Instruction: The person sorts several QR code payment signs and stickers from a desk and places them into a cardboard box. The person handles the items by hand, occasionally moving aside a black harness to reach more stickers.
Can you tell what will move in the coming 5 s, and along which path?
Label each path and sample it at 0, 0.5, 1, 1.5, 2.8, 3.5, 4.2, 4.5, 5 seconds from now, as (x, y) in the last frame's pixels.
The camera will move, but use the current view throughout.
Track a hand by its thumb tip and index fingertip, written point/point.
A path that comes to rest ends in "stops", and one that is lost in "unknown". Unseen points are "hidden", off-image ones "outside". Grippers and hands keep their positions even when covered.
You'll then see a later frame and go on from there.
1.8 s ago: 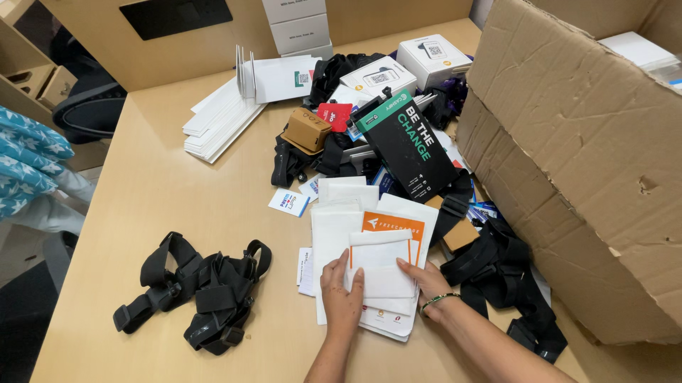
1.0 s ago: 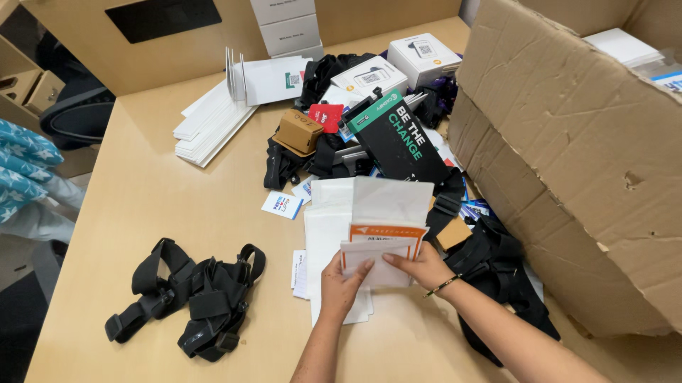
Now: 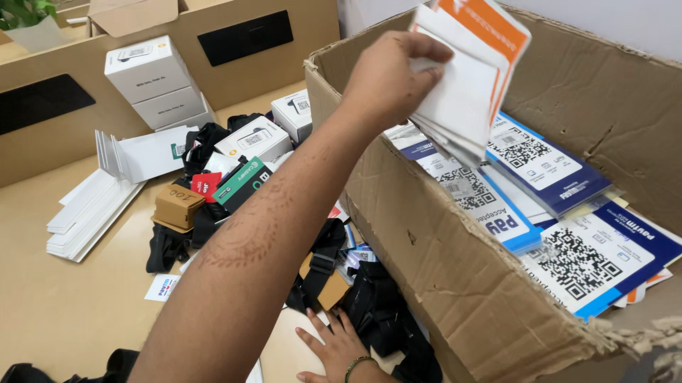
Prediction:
stack of white and orange Freecharge signs: (465, 74) (519, 200) stops
stack of blue Paytm QR signs with white backs: (221, 357) (221, 357) (221, 357) (221, 357) (237, 329) (261, 334) (281, 291) (276, 292) (251, 257)
left hand: (441, 74)/(446, 43) (386, 143)/(380, 118) (244, 356)/(189, 347) (274, 357)/(215, 329) (239, 333)/(209, 323) (238, 334)/(223, 316) (226, 335)/(222, 316) (204, 341)/(212, 319) (210, 306)/(209, 293)
right hand: (300, 376)/(299, 329) (303, 378)/(301, 331) (297, 377)/(296, 332) (294, 358)/(290, 335) (277, 324)/(280, 310) (273, 333)/(272, 316) (275, 316)/(277, 301) (267, 313)/(267, 302) (303, 308)/(300, 279)

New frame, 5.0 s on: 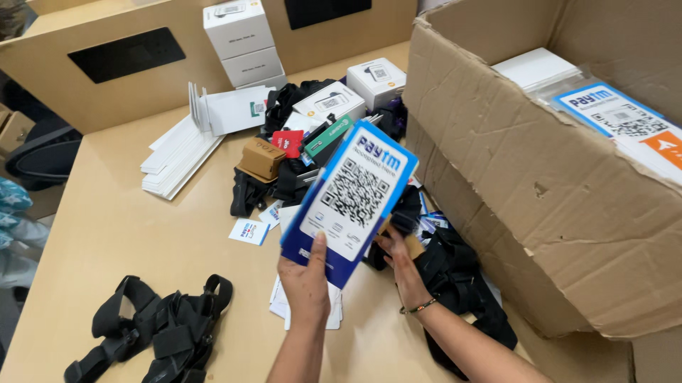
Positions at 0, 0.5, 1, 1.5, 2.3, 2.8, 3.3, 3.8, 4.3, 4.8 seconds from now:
stack of blue Paytm QR signs with white backs: (350, 200) (543, 19) (607, 109) stops
stack of Paytm QR stickers with a cream strip: (328, 303) (328, 303) (328, 303) (328, 303) (340, 262) (368, 270) (368, 280) (372, 284) stops
bunch of small white cards: (278, 297) (278, 297) (278, 297) (278, 297) (278, 297) (278, 297) (315, 299) (319, 302) stops
left hand: (324, 235)/(318, 225) (514, 15)/outside (377, 162)/(341, 137) (340, 279)/(291, 258) (347, 285)/(331, 247) (376, 306)/(359, 268) (330, 315)/(301, 252) (330, 312)/(296, 275) (313, 322)/(311, 272) (316, 323)/(299, 283)
right hand: (393, 254)/(382, 230) (370, 348)/(357, 285) (365, 346)/(354, 284) (352, 324)/(357, 277) (362, 264)/(354, 263) (381, 252)/(375, 251) (381, 265)/(376, 266) stops

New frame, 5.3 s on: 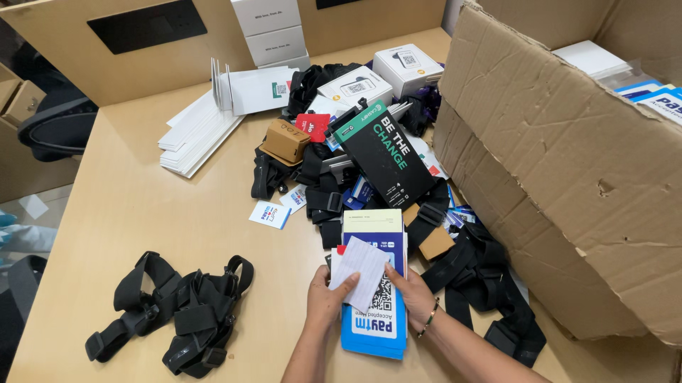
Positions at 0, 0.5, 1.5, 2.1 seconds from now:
stack of Paytm QR stickers with a cream strip: (374, 283) (376, 268) (435, 72) outside
bunch of small white cards: (359, 272) (370, 286) (417, 144) outside
left hand: (355, 274)/(344, 267) (369, 287)/(355, 267) (398, 161)/(382, 144) outside
right hand: (386, 267)/(378, 266) (375, 288)/(373, 270) (400, 311)/(395, 270) (406, 338)/(390, 286)

